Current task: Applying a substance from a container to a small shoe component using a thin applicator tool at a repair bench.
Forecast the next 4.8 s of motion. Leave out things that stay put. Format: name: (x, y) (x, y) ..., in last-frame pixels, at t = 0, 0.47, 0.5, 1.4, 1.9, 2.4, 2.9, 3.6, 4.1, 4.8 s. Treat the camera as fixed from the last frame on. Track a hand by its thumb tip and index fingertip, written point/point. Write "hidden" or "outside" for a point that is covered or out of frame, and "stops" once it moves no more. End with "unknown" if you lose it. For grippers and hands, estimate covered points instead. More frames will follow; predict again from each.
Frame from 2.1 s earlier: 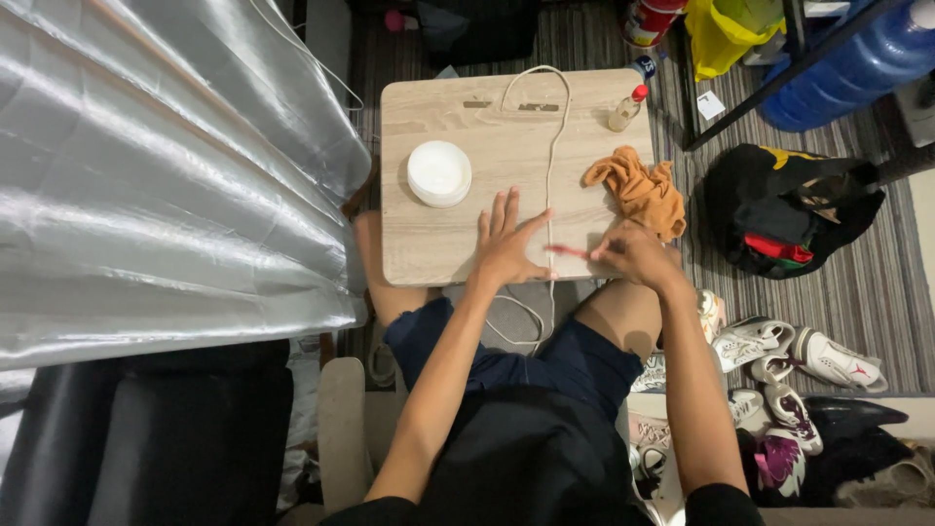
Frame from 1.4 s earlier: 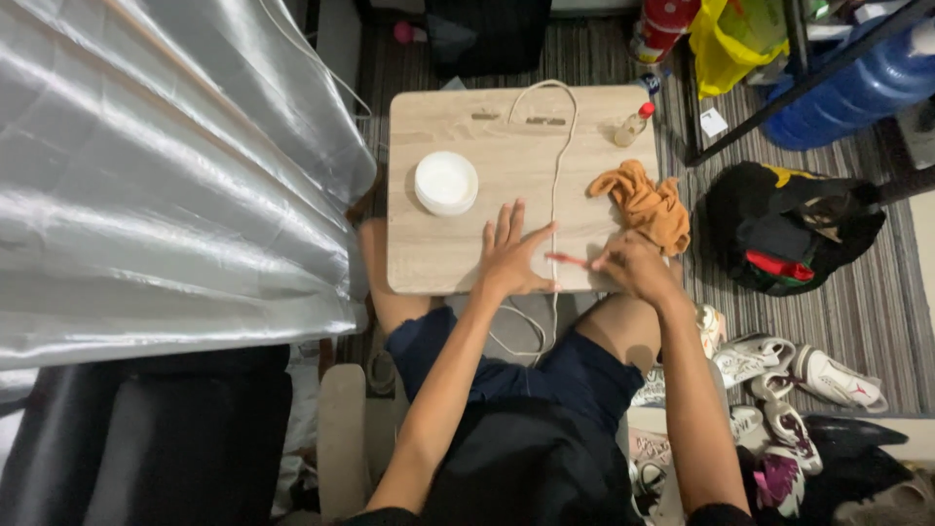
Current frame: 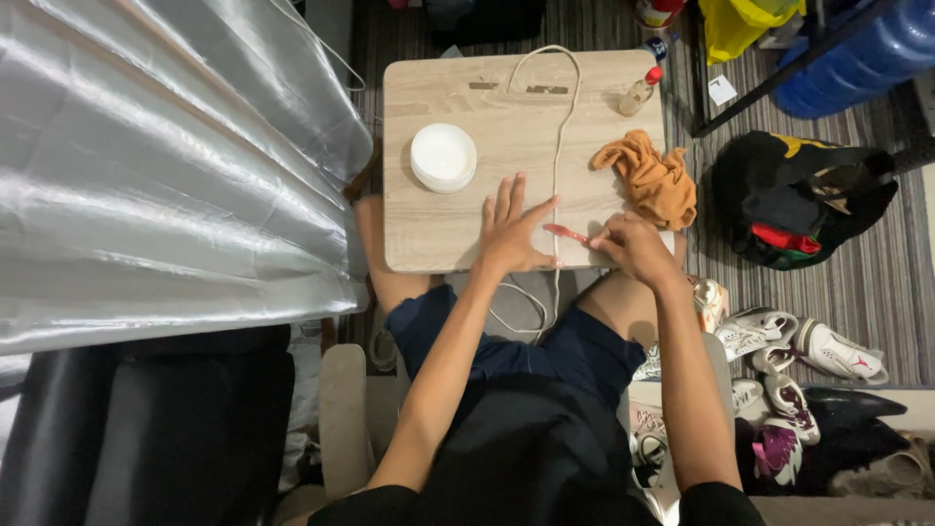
red toothbrush: (576, 237) (578, 229) (577, 228) (577, 252) (580, 246) (581, 244) (582, 239) (578, 254) (573, 255) (567, 258)
right hand: (591, 248)/(595, 245) (593, 239)/(599, 237) (593, 239)/(599, 238) (594, 260)/(602, 260) (593, 257)/(601, 257) (596, 254)/(604, 255) (603, 250)/(606, 249) (599, 264)/(605, 265) (588, 268)/(596, 271) (577, 274)/(585, 278)

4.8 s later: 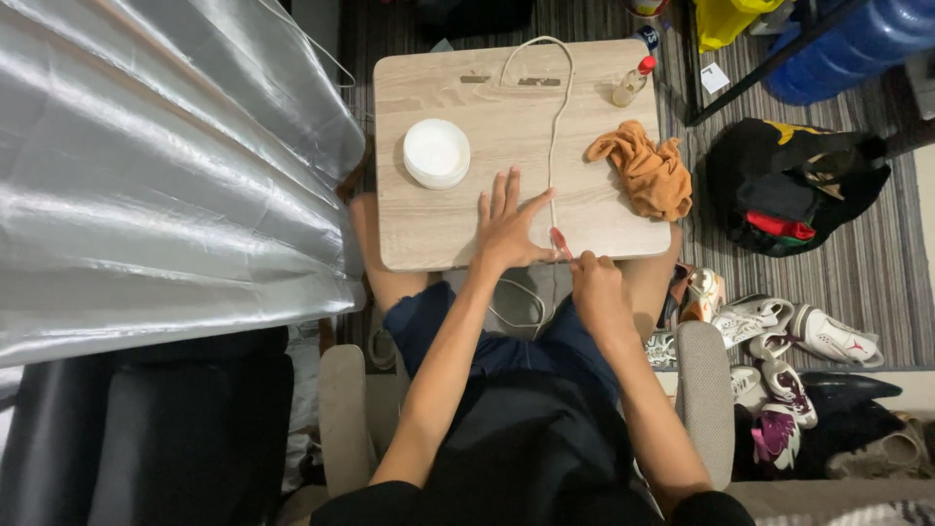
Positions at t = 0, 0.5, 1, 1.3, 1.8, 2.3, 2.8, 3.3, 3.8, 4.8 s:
red toothbrush: (565, 251) (561, 254) (562, 243) (561, 236) (562, 246) (563, 251) (562, 242) (561, 231) (562, 239) (561, 230)
right hand: (576, 267)/(584, 271) (570, 272)/(577, 276) (567, 263)/(575, 267) (567, 256)/(575, 262) (567, 264)/(575, 272) (569, 270)/(575, 277) (568, 262)/(575, 268) (566, 250)/(576, 258) (570, 258)/(578, 265) (568, 249)/(578, 255)

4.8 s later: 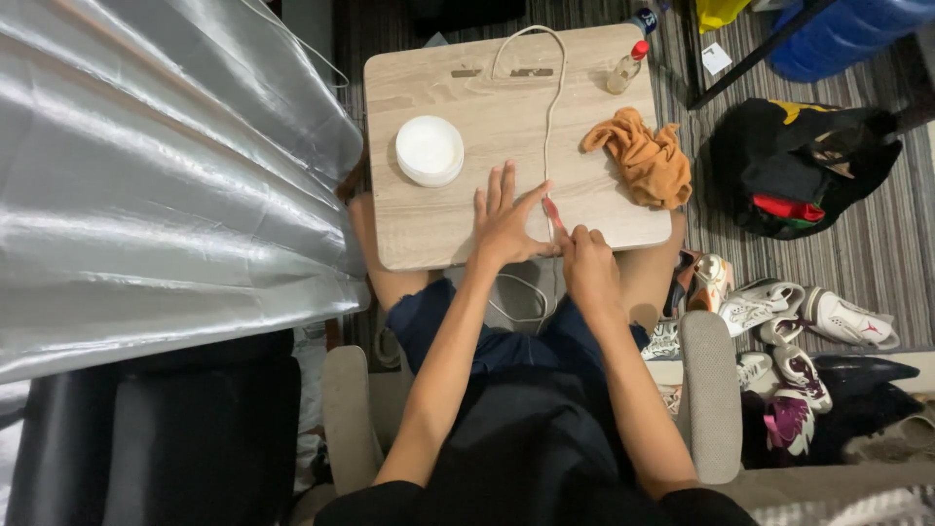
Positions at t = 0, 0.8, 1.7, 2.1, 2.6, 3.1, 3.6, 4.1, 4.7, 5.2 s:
red toothbrush: (558, 224) (563, 227) (571, 245) (570, 223) (572, 213) (574, 220) (575, 234) (575, 233) (575, 239) (572, 225)
right hand: (566, 242)/(576, 248) (574, 243)/(582, 249) (586, 256)/(592, 256) (589, 237)/(594, 238) (586, 226)/(595, 221) (589, 230)/(601, 224) (591, 244)/(598, 238) (592, 243)/(600, 238) (590, 247)/(598, 242) (588, 235)/(597, 230)

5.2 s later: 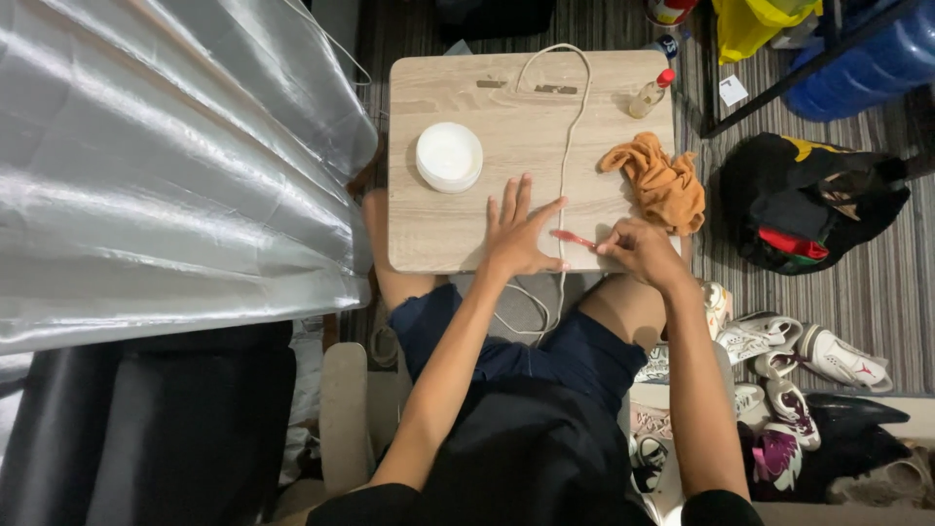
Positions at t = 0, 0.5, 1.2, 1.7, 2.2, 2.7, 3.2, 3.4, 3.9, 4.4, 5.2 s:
red toothbrush: (581, 241) (584, 226) (583, 245) (587, 227) (589, 225) (589, 223) (588, 245) (587, 220) (583, 240) (582, 258) (580, 256)
right hand: (596, 253)/(605, 248) (602, 239)/(612, 236) (597, 257)/(607, 253) (602, 242)/(612, 240) (605, 240)/(616, 238) (604, 238)/(614, 236) (606, 255)/(612, 252) (604, 236)/(613, 234) (599, 251)/(607, 251) (593, 277)/(600, 269) (591, 295)/(586, 265)

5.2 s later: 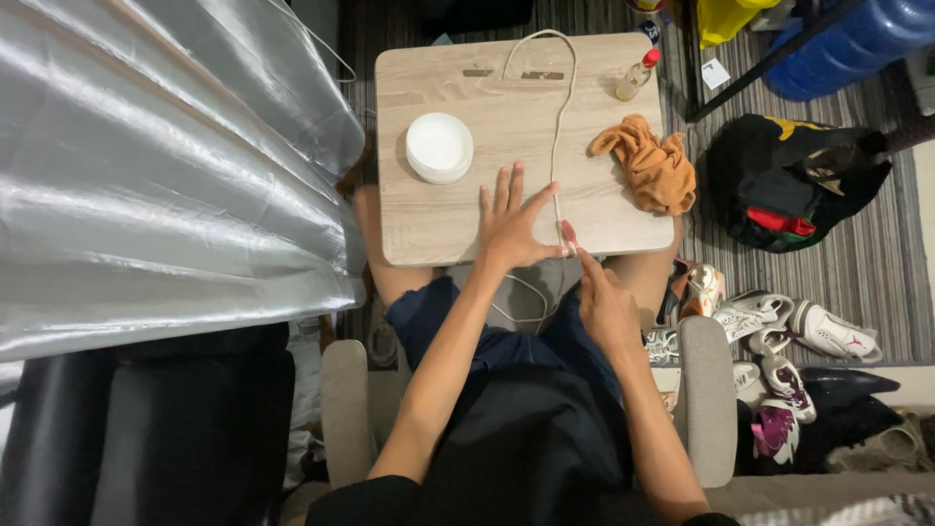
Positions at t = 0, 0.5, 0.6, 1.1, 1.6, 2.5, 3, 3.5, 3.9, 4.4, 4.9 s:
red toothbrush: (573, 241) (567, 242) (566, 241) (564, 227) (563, 219) (564, 243) (562, 244) (557, 234) (568, 218) (574, 222) (575, 232)
right hand: (586, 279)/(579, 250) (581, 276)/(573, 254) (582, 274)/(573, 252) (578, 260)/(570, 240) (577, 250)/(573, 239) (583, 277)/(573, 255) (583, 278)/(571, 256) (579, 267)/(567, 246) (591, 244)/(586, 241) (595, 248)/(590, 240) (601, 259)/(592, 248)

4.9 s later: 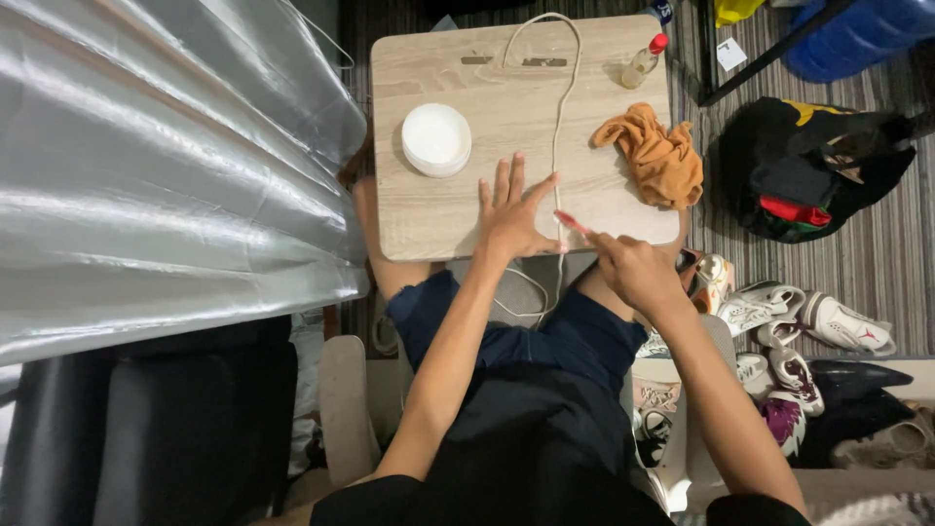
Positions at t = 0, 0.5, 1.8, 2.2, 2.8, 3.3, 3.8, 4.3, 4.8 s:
red toothbrush: (576, 225) (569, 236) (561, 211) (560, 220) (558, 213) (562, 208) (562, 213) (562, 223) (563, 226)
right hand: (601, 254)/(593, 242) (590, 269)/(580, 246) (574, 252)/(569, 229) (574, 257)/(568, 238) (568, 251)/(566, 234) (568, 245)/(569, 232) (570, 249)/(567, 236) (574, 254)/(570, 238) (572, 258)/(568, 241)

